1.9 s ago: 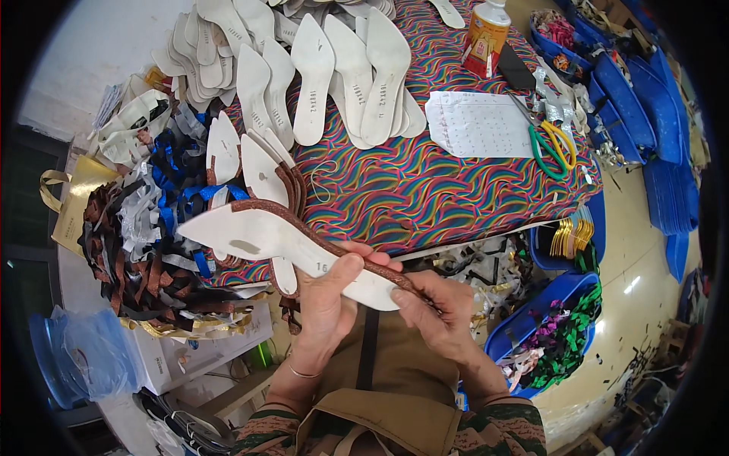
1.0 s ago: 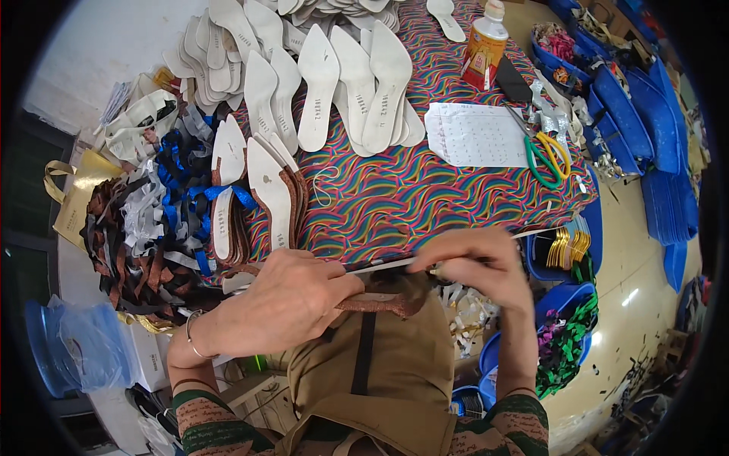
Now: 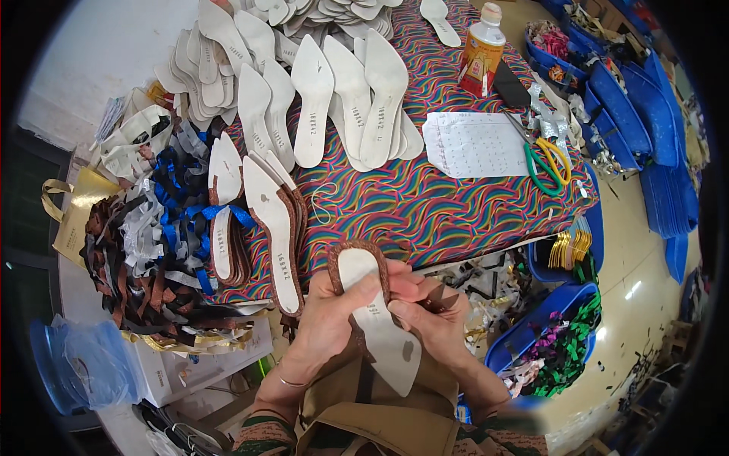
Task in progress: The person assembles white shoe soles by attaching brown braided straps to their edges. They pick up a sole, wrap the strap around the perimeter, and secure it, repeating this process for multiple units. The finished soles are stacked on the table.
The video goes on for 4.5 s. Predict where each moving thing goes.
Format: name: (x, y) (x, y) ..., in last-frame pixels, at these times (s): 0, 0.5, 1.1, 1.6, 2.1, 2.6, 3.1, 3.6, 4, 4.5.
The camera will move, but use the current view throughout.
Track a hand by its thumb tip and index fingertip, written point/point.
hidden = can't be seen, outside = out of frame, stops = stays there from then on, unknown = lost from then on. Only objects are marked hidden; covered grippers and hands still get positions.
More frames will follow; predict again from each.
white sole with grey patch: (374, 317) (378, 308) (351, 269) (324, 257) (246, 265) (293, 262) (303, 274) (302, 273) (320, 273) (374, 301)
brown braided strap with black backing: (416, 299) (405, 310) (404, 293) (416, 312) (468, 209) (429, 186) (439, 180) (423, 185) stops
small red-handled snips: (439, 300) (430, 317) (451, 327) (468, 335) (430, 298) (387, 256) (359, 261) (396, 325) (413, 295) (423, 259)
left hand: (377, 279)/(396, 261) (360, 255)/(392, 244) (375, 273)/(392, 262) (331, 233)/(341, 234) (223, 237)/(232, 234) (267, 231)/(279, 229) (283, 244)/(293, 241) (315, 263)/(326, 255) (347, 280)/(345, 265) (398, 323)/(402, 307)
right hand: (395, 308)/(396, 304) (400, 318)/(403, 314) (414, 311)/(408, 295) (435, 337)/(437, 322) (638, 133)/(636, 132) (399, 259)/(382, 254) (370, 269)/(360, 267) (394, 300)/(389, 292) (381, 300)/(389, 302) (392, 257)/(387, 262)

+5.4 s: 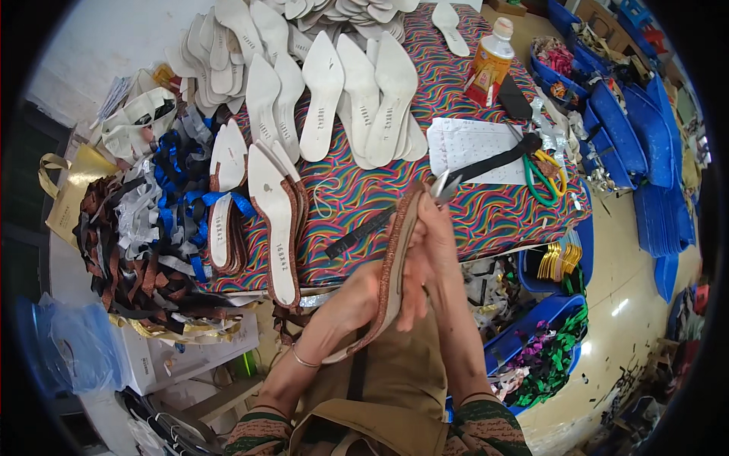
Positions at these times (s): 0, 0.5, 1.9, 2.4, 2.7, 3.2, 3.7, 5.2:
white sole with grey patch: (391, 279) (371, 282) (273, 211) (268, 208) (278, 199) (275, 202) (274, 203) (283, 207)
brown braided strap with black backing: (456, 178) (456, 178) (456, 178) (441, 196) (457, 191) (461, 194) (462, 187) (431, 250)
small red-handled snips: (442, 188) (432, 216) (368, 245) (376, 239) (405, 229) (417, 245) (419, 240) hidden
left hand: (381, 274)/(420, 281) (354, 262)/(405, 270) (293, 249)/(260, 216) (292, 255)/(257, 215) (300, 243)/(277, 216) (293, 239)/(266, 211) (294, 237)/(269, 209) (394, 133)/(375, 109)
right hand: (421, 190)/(419, 207) (398, 224)/(407, 230) (385, 246)/(374, 225) (383, 246)/(381, 223) (389, 231)/(394, 225) (401, 240)/(404, 233) (404, 240)/(403, 224) (404, 158)/(403, 145)

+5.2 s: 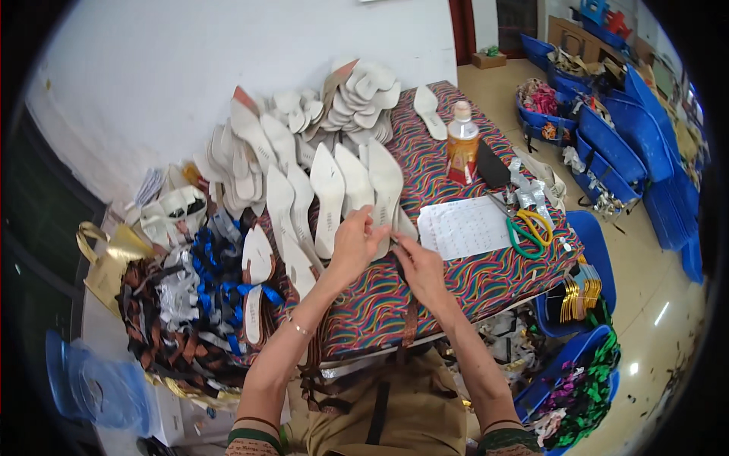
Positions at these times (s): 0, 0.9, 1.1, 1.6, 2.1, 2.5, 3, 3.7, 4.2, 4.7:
white pointed sole: (385, 192) (382, 198) (344, 210) (328, 200) (365, 338) (352, 350) (358, 348) (359, 332) (376, 315) (360, 314)
brown braided strap with black backing: (410, 319) (408, 323) (409, 315) (412, 312) (472, 337) (396, 320) (394, 331) (395, 338) (406, 313) (396, 327)
small red-handled snips: hidden hidden hidden hidden (543, 321) (423, 325) (423, 332) (426, 336) stops
left hand: (387, 229)/(371, 210) (384, 224)/(377, 196) (344, 227)/(354, 206) (319, 197)/(347, 189) (376, 332)/(381, 318) (364, 337)/(372, 330) (372, 337)/(381, 332) (362, 311)/(377, 308) (386, 329)/(398, 326) (382, 329)/(397, 334)
right hand: (399, 248)/(397, 237) (397, 259)/(397, 249) (399, 257)/(397, 244) (404, 247)/(403, 239) (511, 301)/(501, 300) (396, 328)/(392, 320) (397, 338)/(392, 326) (398, 362)/(401, 361) (403, 335)/(400, 336) (414, 352)/(413, 339)

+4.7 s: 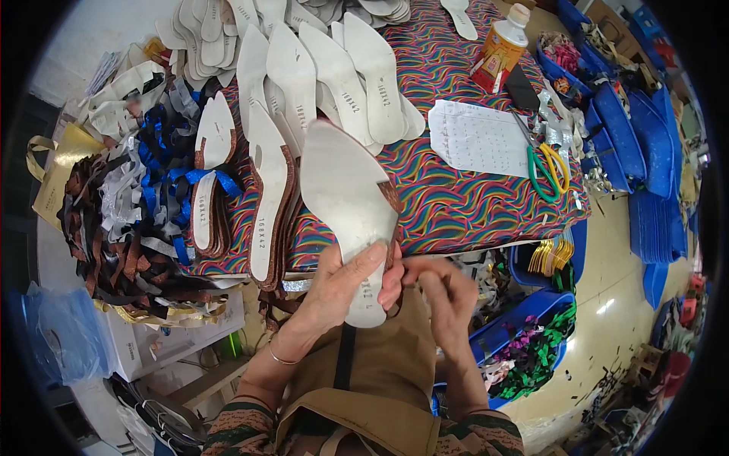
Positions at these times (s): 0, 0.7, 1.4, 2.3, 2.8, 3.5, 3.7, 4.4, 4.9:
white pointed sole: (355, 222) (368, 252) (294, 225) (326, 304) (324, 307) (349, 299) (349, 295) (370, 288) (339, 250)
brown braided strap with black backing: (394, 245) (395, 243) (377, 273) (373, 302) (385, 296) (367, 283) (370, 307) (381, 284) (388, 273)
small red-handled snips: (429, 264) (424, 258) (408, 311) (439, 292) (457, 279) (416, 296) (412, 310) (408, 293) (429, 298)
left hand: (381, 248)/(397, 256) (399, 284)/(404, 270) (308, 203)/(327, 213) (355, 323)/(356, 303) (332, 319)/(339, 295) (354, 254)/(377, 243) (346, 245)/(371, 244) (374, 241)/(386, 209) (362, 248)/(376, 237)
right hand: (409, 281)/(411, 264) (397, 257)/(396, 236) (382, 302)/(380, 290) (424, 319)/(412, 295) (428, 298)/(434, 291) (372, 296)/(373, 289) (372, 311)/(370, 299) (384, 296)/(395, 291) (409, 297)/(402, 259)

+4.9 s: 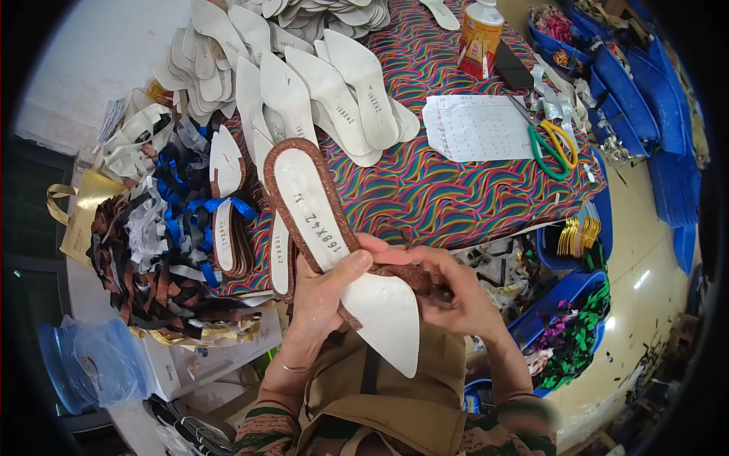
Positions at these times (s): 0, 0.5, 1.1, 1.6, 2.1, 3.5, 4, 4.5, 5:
white pointed sole: (342, 258) (331, 246) (342, 216) (348, 229) (350, 237) (389, 284) (391, 285) (384, 268) (373, 306)
brown braided strap with black backing: (404, 275) (422, 296) (428, 179) stops
small red-handled snips: (439, 294) (462, 308) (434, 259) (408, 218) (444, 245) (436, 250) (449, 185) (440, 183) (446, 224)
left hand: (363, 253)/(376, 240) (349, 235)/(359, 233) (329, 182)/(339, 183) (336, 197)/(345, 197) (356, 217)/(363, 211) (406, 305)/(418, 290) (411, 296)/(418, 298) (366, 244)/(427, 251) (375, 270)/(415, 289)
right hand: (420, 295)/(406, 259) (443, 317)/(439, 302) (493, 170)/(489, 157) (418, 230)/(404, 222) (416, 244)/(416, 231) (400, 250)/(413, 266) (451, 189)/(410, 200) (406, 194)/(412, 208) (418, 228)/(420, 239)

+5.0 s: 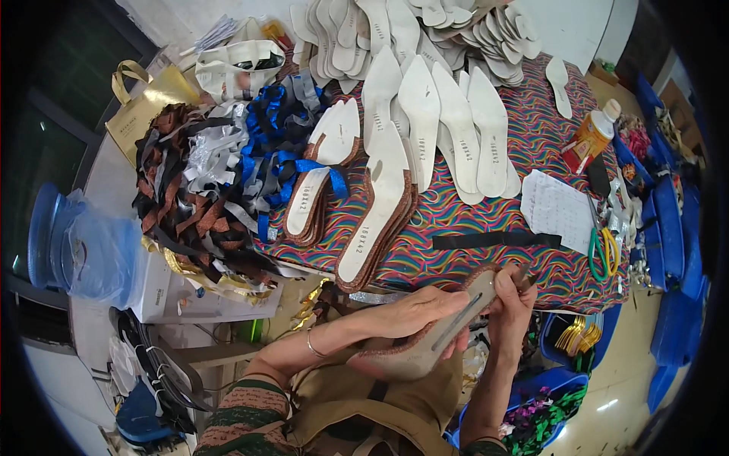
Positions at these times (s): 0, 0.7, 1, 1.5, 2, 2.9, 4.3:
white pointed sole: (439, 325) (385, 192) (415, 187) (410, 200) (409, 198) (403, 203) hidden
small red-handled snips: (524, 279) (475, 245) (496, 227) (502, 239) stops
stack of brown-edged white soles: (387, 211) (391, 204) (416, 198) (410, 210) (407, 208) (403, 215) (375, 192)
stack of brown-edged white soles: (321, 171) (321, 171) (321, 171) (321, 171) (322, 170) (368, 211) (330, 222)
left hand: (464, 295)/(478, 323) (385, 238)/(361, 202) (405, 249)/(393, 192) (315, 164)/(312, 158) (319, 204)/(298, 163) (378, 249)/(366, 204) (383, 271)/(391, 242)
right hand: (502, 274)/(498, 283) (476, 255)/(484, 245) (498, 240)/(510, 222) (408, 246)/(420, 222) (404, 244)/(435, 211) (404, 228)/(459, 192) (361, 266)/(417, 200)

